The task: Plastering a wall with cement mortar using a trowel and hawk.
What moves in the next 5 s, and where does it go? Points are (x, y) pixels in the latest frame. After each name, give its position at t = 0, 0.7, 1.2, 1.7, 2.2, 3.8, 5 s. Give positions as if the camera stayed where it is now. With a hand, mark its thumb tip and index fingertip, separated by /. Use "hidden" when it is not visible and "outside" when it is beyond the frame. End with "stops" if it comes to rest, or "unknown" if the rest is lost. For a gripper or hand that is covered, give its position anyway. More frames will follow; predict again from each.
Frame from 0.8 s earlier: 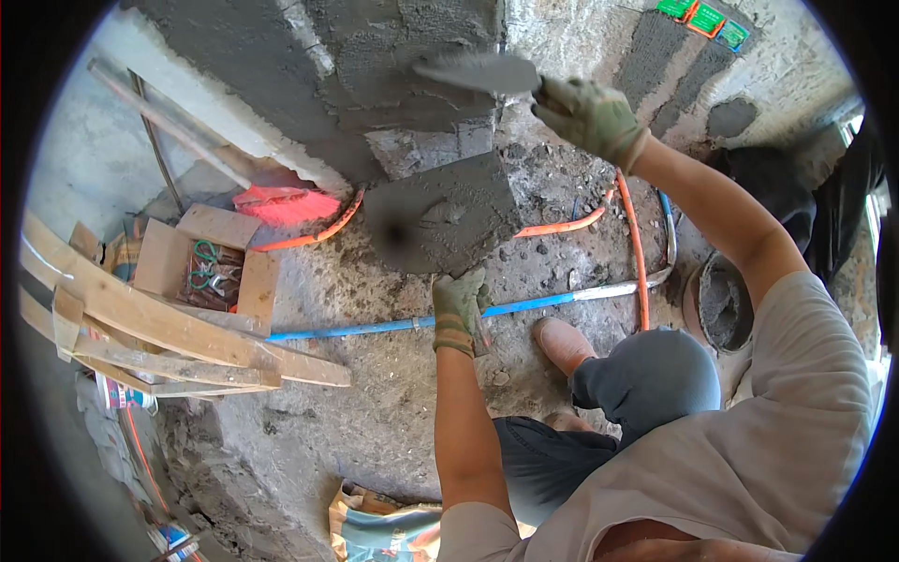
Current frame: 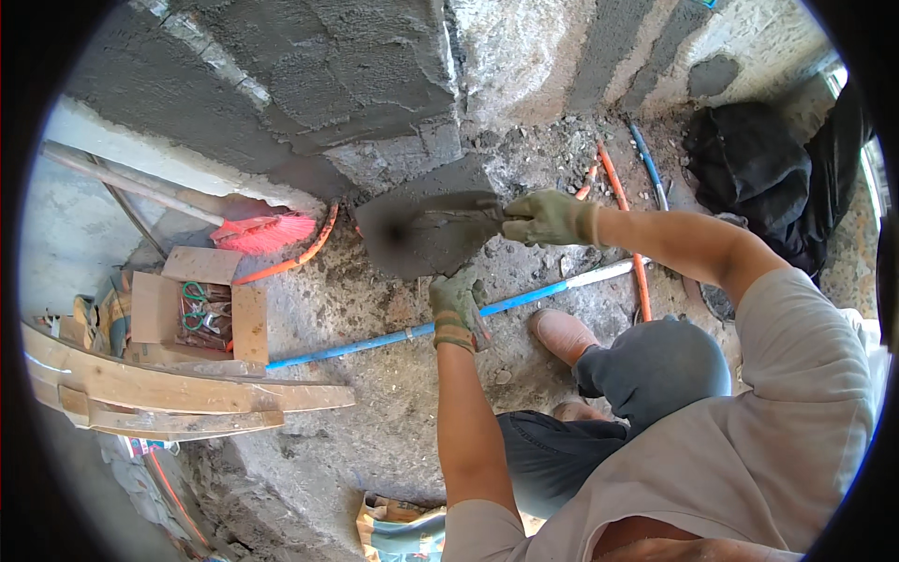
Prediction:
steel trowel with wooden handle: (471, 211) (358, 112) outside (329, 117) (346, 35) hidden hidden
square mortar hawk: (428, 225) (409, 218) (378, 206) (320, 162) (378, 234) (333, 65) (362, 117)
left hand: (473, 268)/(469, 271) (467, 261)/(465, 263) (447, 259)/(443, 259) (414, 220)/(415, 232) (445, 282)/(446, 285) (434, 159)/(441, 179) (446, 198)/(445, 216)
right hand: (504, 228)/(508, 231) (398, 120)/(409, 112) outside (367, 93)/(385, 75) (397, 35)/(414, 31) unknown

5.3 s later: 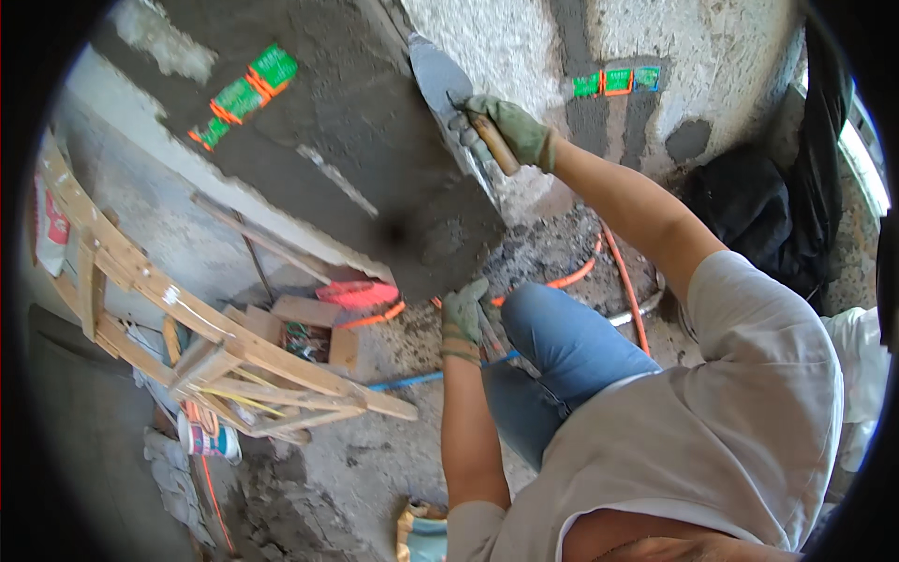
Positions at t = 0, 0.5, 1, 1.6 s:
steel trowel with wooden handle: (452, 98) (445, 102) (493, 174) (533, 233)
square mortar hawk: (444, 242) (450, 253) (419, 316) (422, 336)
left hand: (481, 279)/(482, 286) (484, 286)/(486, 292) (457, 343)/(456, 345) (459, 366)/(458, 366)
right hand: (472, 111)/(460, 125) (464, 114)/(463, 132) (498, 174)/(489, 186) (539, 233)/(533, 246)

